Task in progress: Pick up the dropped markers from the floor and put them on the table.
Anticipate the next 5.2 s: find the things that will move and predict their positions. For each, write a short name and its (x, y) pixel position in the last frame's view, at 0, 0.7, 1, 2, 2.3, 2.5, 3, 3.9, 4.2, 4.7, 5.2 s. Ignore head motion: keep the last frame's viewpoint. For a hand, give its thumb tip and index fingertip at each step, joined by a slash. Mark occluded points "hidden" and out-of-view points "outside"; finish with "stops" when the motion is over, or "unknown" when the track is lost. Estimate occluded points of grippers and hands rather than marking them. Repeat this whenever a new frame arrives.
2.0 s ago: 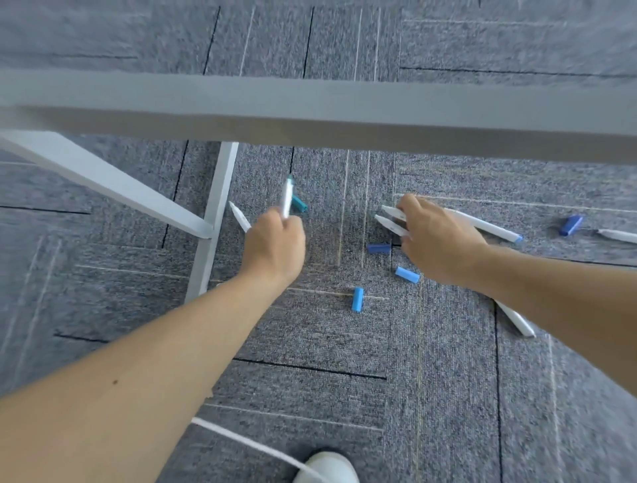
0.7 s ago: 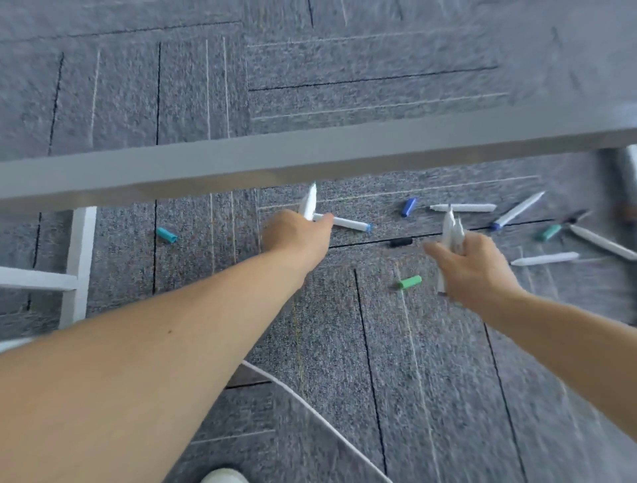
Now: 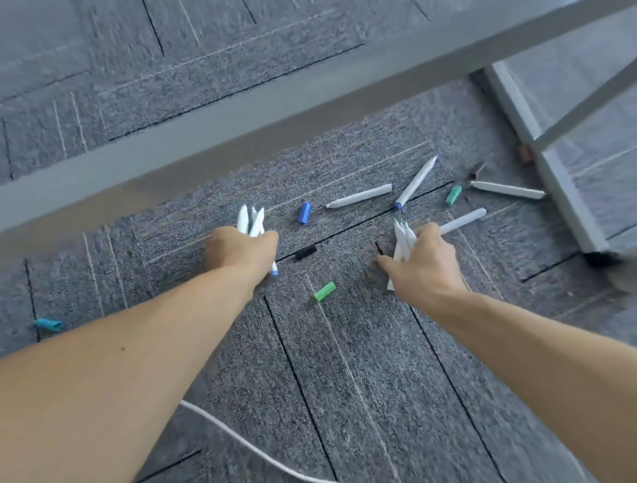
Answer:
bunch of white markers with blue-toned ends: (250, 224) (365, 199) (386, 196) (422, 156) (427, 173) (425, 185) (415, 225) hidden hidden hidden hidden
bunch of white markers with green and dark ends: (403, 244) (474, 223) (460, 222) (502, 185) (500, 204) (535, 205) (503, 221) hidden hidden hidden hidden
left hand: (269, 236)/(255, 243) (383, 209)/(365, 193) (385, 209)/(378, 203) (428, 168)/(410, 164) (425, 192)/(401, 183) (439, 200)/(421, 198) (455, 229)/(420, 237) unknown
right hand: (382, 254)/(413, 241) (457, 233)/(467, 224) (453, 241)/(462, 225) (492, 208)/(514, 175) (501, 211)/(516, 220) (510, 198)/(522, 223) (459, 213)/(490, 236) unknown

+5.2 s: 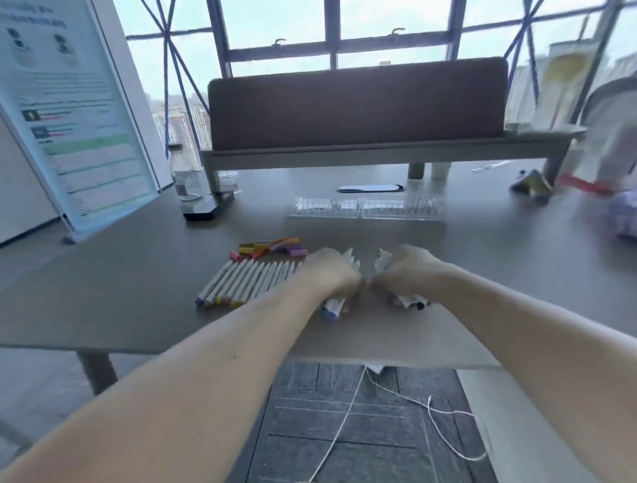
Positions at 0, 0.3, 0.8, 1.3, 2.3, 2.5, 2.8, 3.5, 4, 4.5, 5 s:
bunch of white markers with blue-toned ends: (338, 294) (339, 293) (346, 296) (337, 291) (335, 288) (335, 288) (334, 288) (333, 288) (323, 294) hidden hidden
bunch of white markers with green and dark ends: (400, 284) (400, 291) (405, 287) (376, 290) (379, 287) (378, 287) (378, 287) (375, 288) (381, 299) hidden hidden
left hand: (361, 289)/(350, 296) (364, 282)/(341, 287) (361, 321)/(359, 272) (359, 314)/(353, 279) (359, 312)/(355, 273) (360, 313)/(354, 272) (359, 313)/(351, 272) (354, 314)/(338, 268) (223, 268)/(204, 231) outside unknown
right hand: (379, 286)/(388, 297) (377, 282)/(393, 282) (397, 302)/(393, 257) (369, 310)/(356, 270) (388, 313)/(386, 285) (387, 314)/(386, 288) (380, 311)/(380, 282) (358, 310)/(360, 283) (299, 279)/(305, 222) outside unknown

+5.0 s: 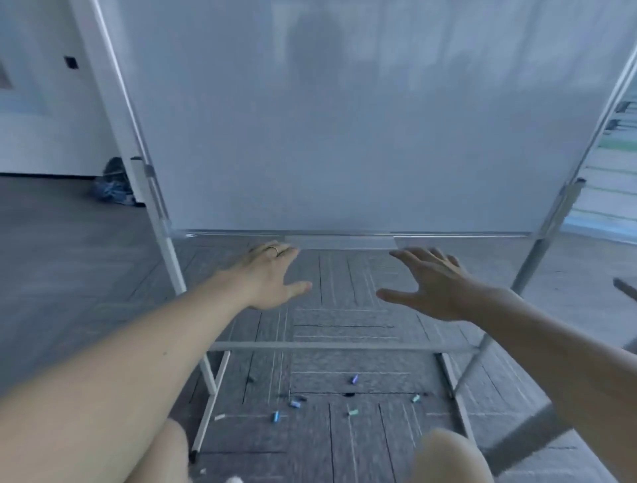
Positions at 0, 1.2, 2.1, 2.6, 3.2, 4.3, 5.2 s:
handful of blue, teal and dark marker caps: hidden hidden (264, 393) (283, 392) (251, 380) (339, 380) hidden
handful of green, light blue and grey marker caps: hidden hidden (297, 406) (292, 407) hidden (366, 414) (399, 407)
left hand: (311, 280)/(296, 242) (224, 412)/(228, 401) (268, 389)/(270, 388) (283, 391)/(282, 390) (254, 370)/(248, 380) (345, 375)/(343, 379) (358, 371)/(353, 378)
right hand: (379, 289)/(388, 246) (269, 425)/(268, 404) (298, 398)/(295, 395) (291, 405)/(292, 402) (303, 388)/(304, 395) (362, 402)/(359, 400) (396, 389)/(397, 397)

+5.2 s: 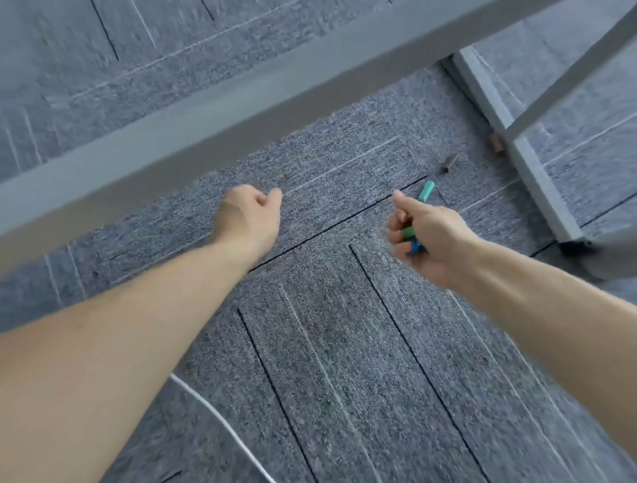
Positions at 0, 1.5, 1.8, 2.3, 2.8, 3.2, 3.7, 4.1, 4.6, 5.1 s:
handful of green, light blue and grey marker caps: (412, 239) hidden hidden hidden (483, 163) (586, 234) hidden hidden hidden hidden
left hand: (278, 191)/(269, 216) (465, 160)/(447, 150) (446, 160)/(432, 167) (433, 163)/(417, 193) (429, 171)/(413, 200) (394, 259)/(354, 303) unknown
right hand: (391, 195)/(403, 215) (496, 166)/(502, 145) (477, 144)/(501, 150) (463, 126)/(482, 149) (470, 144)/(480, 159) (531, 190)/(548, 219) unknown

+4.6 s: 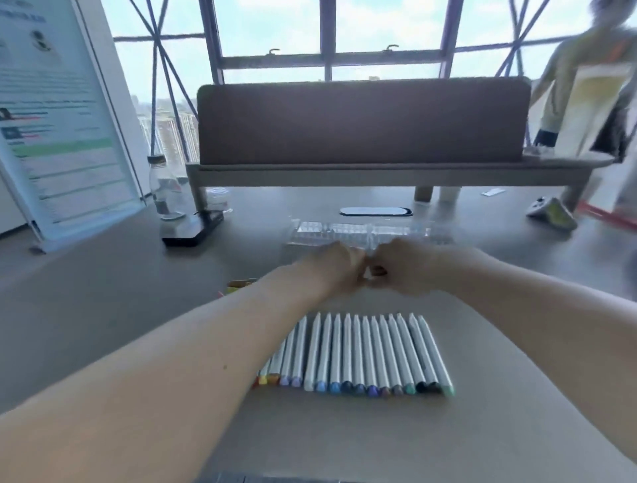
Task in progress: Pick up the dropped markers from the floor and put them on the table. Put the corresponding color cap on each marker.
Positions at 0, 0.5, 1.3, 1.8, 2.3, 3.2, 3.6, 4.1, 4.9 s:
handful of blue, teal and dark marker caps: hidden (363, 271) (334, 291) (340, 293) (337, 299) (308, 300) stops
handful of green, light blue and grey marker caps: hidden (373, 275) (377, 294) (377, 298) (371, 299) (348, 308) (334, 313) stops
white marker with purple end: (185, 344) (185, 344) (185, 344) (185, 344) (185, 344) (185, 344) (185, 344) (185, 344) (178, 279)
left hand: (367, 272)/(360, 275) (354, 278)/(361, 278) (338, 269)/(344, 269) (348, 286)/(347, 278) (327, 282)/(328, 284) (183, 325)/(189, 291) (167, 335)/(181, 304) (176, 310)/(175, 332) (190, 265)/(188, 280)
right hand: (356, 283)/(390, 286) (369, 278)/(364, 283) (376, 272)/(375, 270) (373, 285)/(371, 280) (374, 292)/(362, 284) (243, 336)/(270, 276) (202, 346)/(225, 299) (220, 333)/(228, 294) (288, 254)/(277, 258)

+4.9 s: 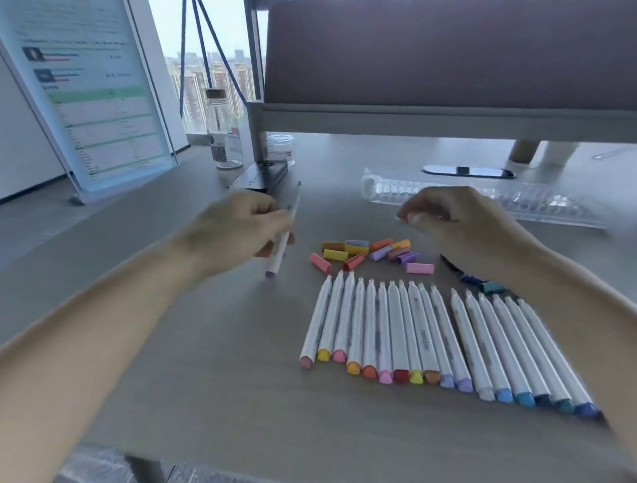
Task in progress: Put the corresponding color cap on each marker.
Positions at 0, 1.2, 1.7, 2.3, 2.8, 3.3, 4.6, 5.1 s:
white marker with purple end: (283, 234) (343, 229) (341, 232) (343, 224) (345, 223) (346, 225) (272, 286) (293, 325)
purple marker cap: (408, 258) (408, 258) (411, 253) (406, 228) (398, 227) (398, 228) (294, 243) (304, 274)
left hand: (291, 218)/(287, 237) (351, 235)/(351, 235) (351, 236)/(350, 240) (354, 227)/(353, 230) (355, 228)/(358, 223) (353, 230)/(362, 224) (296, 269)/(273, 290) (306, 290)/(281, 311)
right hand: (414, 212)/(395, 217) (414, 256)/(414, 257) (420, 246)/(421, 253) (415, 230)/(413, 233) (402, 232)/(400, 231) (404, 233)/(401, 234) (399, 226)/(395, 225) (395, 233)/(393, 233)

